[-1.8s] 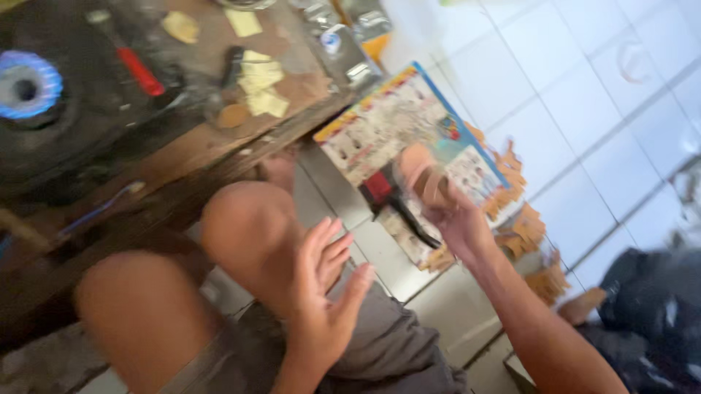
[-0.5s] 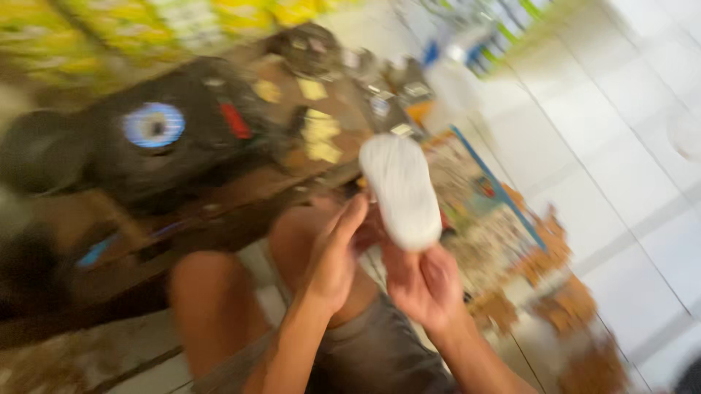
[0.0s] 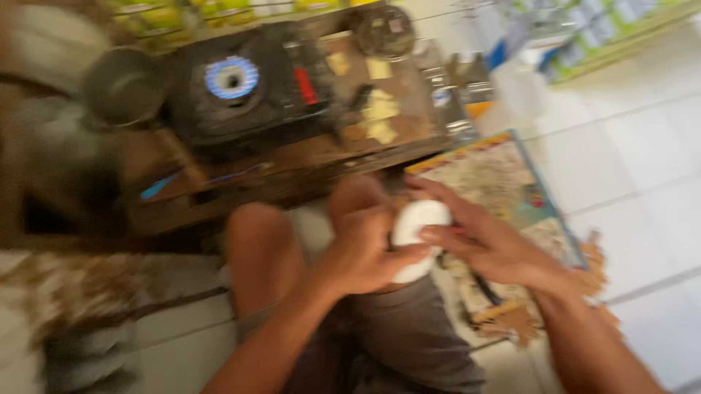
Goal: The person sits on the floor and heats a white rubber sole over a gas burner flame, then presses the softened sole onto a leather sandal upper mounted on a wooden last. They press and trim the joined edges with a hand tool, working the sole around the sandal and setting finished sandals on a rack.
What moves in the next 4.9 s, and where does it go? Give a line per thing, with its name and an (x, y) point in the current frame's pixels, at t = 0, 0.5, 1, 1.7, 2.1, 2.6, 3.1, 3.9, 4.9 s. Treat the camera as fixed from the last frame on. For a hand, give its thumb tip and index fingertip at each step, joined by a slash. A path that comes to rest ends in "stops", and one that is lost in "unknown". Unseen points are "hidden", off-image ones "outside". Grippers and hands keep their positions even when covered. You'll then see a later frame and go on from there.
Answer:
tan sandal with white sole attached: (417, 233) (242, 382) outside outside outside hidden hidden hidden hidden
tan leather sandal upper on wooden last: hidden outside outside outside outside (306, 177) (337, 144) (360, 131) (328, 137)
white rubber sole: hidden (248, 280) (248, 280) (248, 280) (248, 280) (248, 280) (248, 280) (246, 279) (145, 143)
left hand: (428, 250)/(427, 201) (327, 345)/(366, 278) outside outside outside outside (245, 271)/(233, 259) (255, 286)/(239, 268) (121, 136)/(138, 110)
right hand: (432, 235)/(422, 188) (380, 263)/(351, 227) (196, 323)/(157, 296) outside outside (311, 126)/(274, 157) (340, 101)/(306, 135) (356, 108)/(330, 123) (346, 97)/(303, 107)

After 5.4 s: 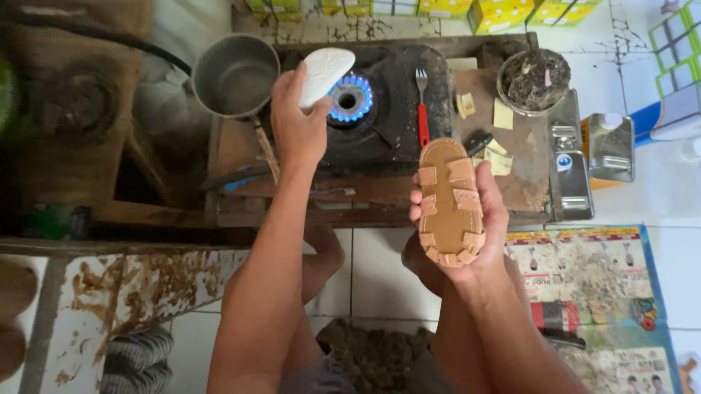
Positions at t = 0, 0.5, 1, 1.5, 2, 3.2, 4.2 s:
tan leather sandal upper on wooden last: (450, 202) (445, 201) (442, 201) (428, 200) (437, 151) (338, 85) (293, 47)
white rubber sole: (324, 74) (321, 75) (309, 95) (305, 69) (339, 92) (282, 72) (258, 114)
left hand: (332, 85)/(304, 36) (326, 82)/(283, 49) (292, 95)/(314, 73) (319, 96)/(306, 40) (353, 115)/(298, 46) (305, 108)/(272, 69) (216, 101)/(229, 85)
right hand: (488, 164)/(434, 158) (486, 167)/(435, 160) (480, 167)/(429, 164) (463, 165)/(420, 156) (454, 116)/(423, 115) (312, 69)/(347, 76) (266, 42)/(287, 24)

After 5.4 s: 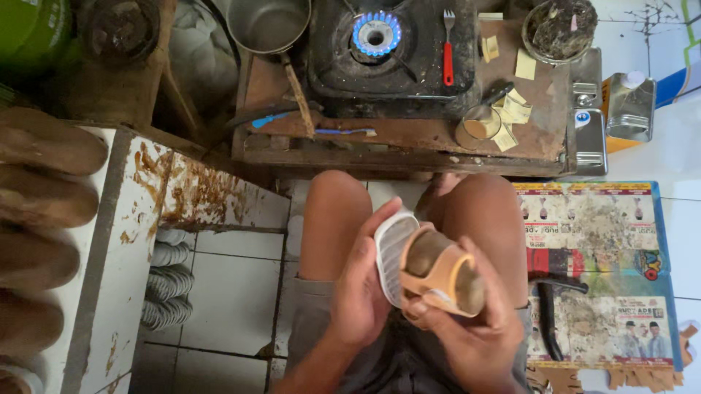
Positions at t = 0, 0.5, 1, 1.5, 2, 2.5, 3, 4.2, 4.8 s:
tan leather sandal upper on wooden last: (440, 271) (425, 274) (421, 271) (420, 319) (427, 333) (422, 334) (412, 352) (444, 337) (504, 380)
white rubber sole: (394, 254) (391, 254) (394, 246) (397, 280) (403, 294) (398, 295) (388, 310) (409, 310) (471, 340)
left hand: (364, 239)/(395, 204) (369, 253)/(395, 223) (371, 252)/(392, 224) (365, 298)/(396, 259) (369, 312)/(402, 273) (366, 316)/(397, 276) (351, 336)/(387, 294) (360, 312)/(382, 264) outside/(458, 323)
right hand: (420, 305)/(465, 247) (406, 305)/(449, 250) (404, 300)/(442, 247) (390, 342)/(447, 291) (401, 349)/(456, 303) (396, 352)/(447, 303) (405, 366)/(436, 320) (414, 368)/(448, 297) (544, 390)/(537, 317)

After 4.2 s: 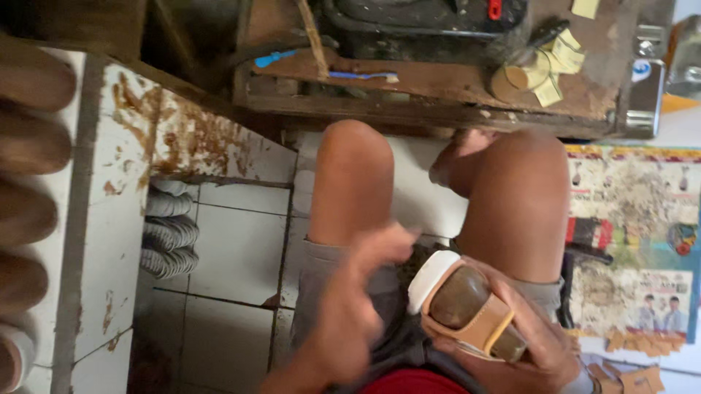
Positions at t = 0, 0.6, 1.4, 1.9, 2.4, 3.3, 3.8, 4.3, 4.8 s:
tan leather sandal upper on wooden last: (471, 313) (533, 360) (452, 363) (449, 367) (439, 308) (482, 161) (451, 262) (459, 314) (453, 314)
white rubber sole: (432, 281) (498, 315) (444, 317) (444, 324) (467, 286) (481, 178) (482, 261) (487, 293) (483, 294)
left hand: (382, 285)/(407, 231) (453, 392)/(484, 298) (415, 322)/(441, 319) (417, 337)/(437, 325) (444, 291)/(444, 220) (503, 187)/(501, 143) (457, 301)/(427, 204) (436, 275)/(463, 247) (449, 305)/(465, 254)
right hand: (433, 342)/(481, 271) (575, 373)/(573, 296) (457, 378)/(482, 321) (450, 375)/(485, 320) (448, 376)/(436, 308) (514, 206)/(534, 164) (450, 330)/(451, 275) (493, 311)/(497, 259) (499, 307)/(504, 272)

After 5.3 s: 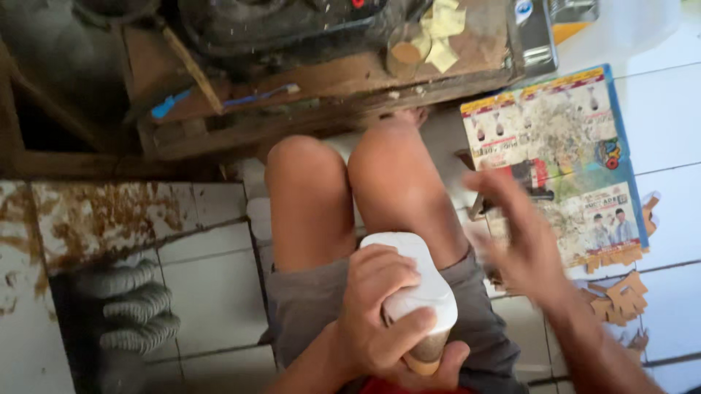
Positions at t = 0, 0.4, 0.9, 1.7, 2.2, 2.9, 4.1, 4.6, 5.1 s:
tan leather sandal upper on wooden last: (422, 334) (388, 301) (381, 260) (374, 250) (377, 257) (397, 303) (417, 278) (391, 261) (392, 265)
white rubber sole: (410, 281) (398, 259) (405, 247) (402, 241) (406, 249) (405, 256) (418, 258) (412, 231) (421, 241)
black cobbler's hammer: (526, 199) (501, 218) (497, 226) (510, 274) (512, 285) (553, 286) (529, 206) (522, 202) (531, 268)
left hand: (464, 347)/(423, 314) (421, 318)/(377, 241) (365, 246)/(383, 209) (351, 231)/(376, 196) (349, 228)/(370, 193) (337, 261)/(362, 246) (430, 302)/(415, 254) (410, 263)/(402, 239) (389, 252)/(394, 233)
right hand: (466, 230)/(482, 168) (492, 213)/(493, 192) (439, 229)/(416, 219) (465, 288)/(441, 275) (472, 306)/(443, 291) (533, 279)/(485, 262) (470, 250)/(445, 254) (468, 226)/(439, 221) (470, 272)/(452, 254)

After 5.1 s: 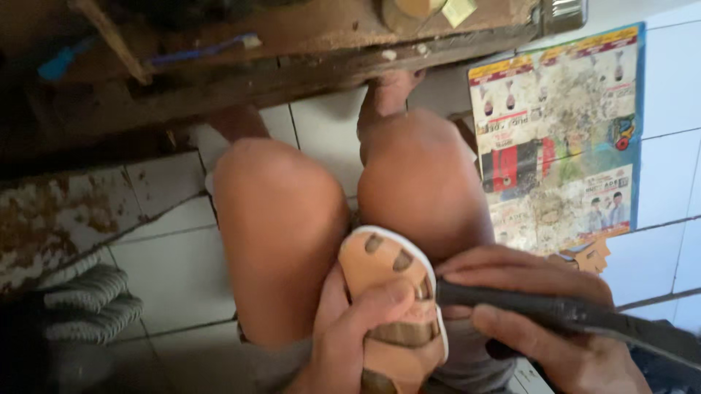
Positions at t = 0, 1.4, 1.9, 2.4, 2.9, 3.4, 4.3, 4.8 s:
tan leather sandal upper on wooden last: (391, 306) (375, 293) (377, 292) (379, 293) (384, 299) (394, 290) (413, 297) (422, 307)
white rubber sole: (428, 276) (414, 255) (417, 257) (412, 247) (413, 248) (405, 253) (421, 260) (421, 277)
black cobbler's hammer: (559, 314) (548, 352) (540, 307) (548, 291) (556, 269) (558, 255) (566, 225) (561, 238)
left hand: (389, 296)/(392, 257) (393, 277)/(402, 263) (380, 280)/(385, 249) (402, 299)/(389, 250) (404, 306)/(393, 257) (429, 327)/(408, 276) (438, 336)/(425, 272) (437, 329)/(412, 275)
right hand: (487, 320)/(463, 286) (470, 350)/(446, 312) (482, 317)/(452, 283) (488, 301)/(455, 273) (493, 293)/(451, 263) (502, 290)/(453, 261) (527, 283)/(467, 261) (494, 284)/(455, 260)

